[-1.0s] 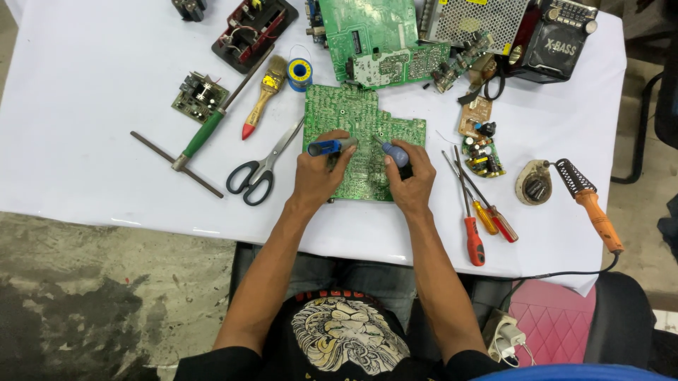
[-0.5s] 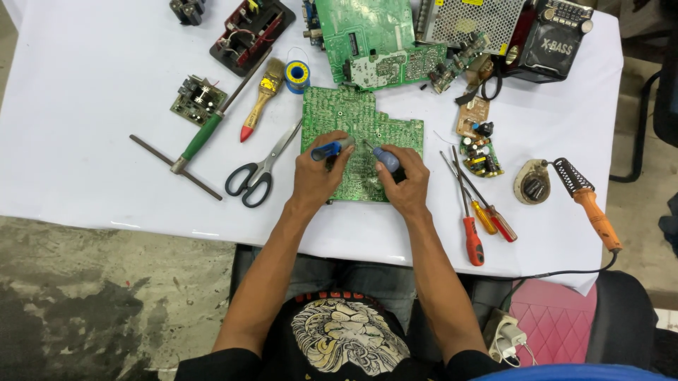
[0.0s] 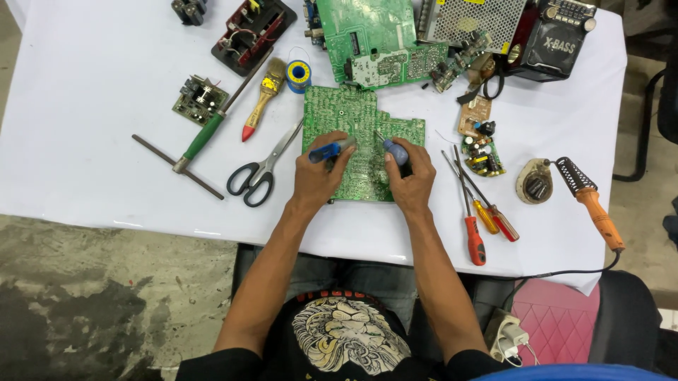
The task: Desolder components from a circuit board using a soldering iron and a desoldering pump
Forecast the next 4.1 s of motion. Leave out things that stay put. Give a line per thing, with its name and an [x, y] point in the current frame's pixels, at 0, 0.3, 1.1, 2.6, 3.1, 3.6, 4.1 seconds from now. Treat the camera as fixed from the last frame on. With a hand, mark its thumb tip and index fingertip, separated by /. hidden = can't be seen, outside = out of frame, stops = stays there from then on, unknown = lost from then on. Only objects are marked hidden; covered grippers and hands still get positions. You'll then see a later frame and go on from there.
blue desoldering pump: [329, 150] [332, 150] [336, 155] [339, 163] [330, 155] [329, 153] [324, 149]
blue-grey handled soldering tool: [393, 150] [386, 160] [409, 152] [395, 154] [381, 156] stops
right hand: [388, 154]/[395, 140] [381, 162]/[385, 151] [404, 150]/[408, 141] [387, 155]/[393, 142] [374, 163]/[380, 146] [375, 159]/[381, 143] [377, 162]/[382, 149]

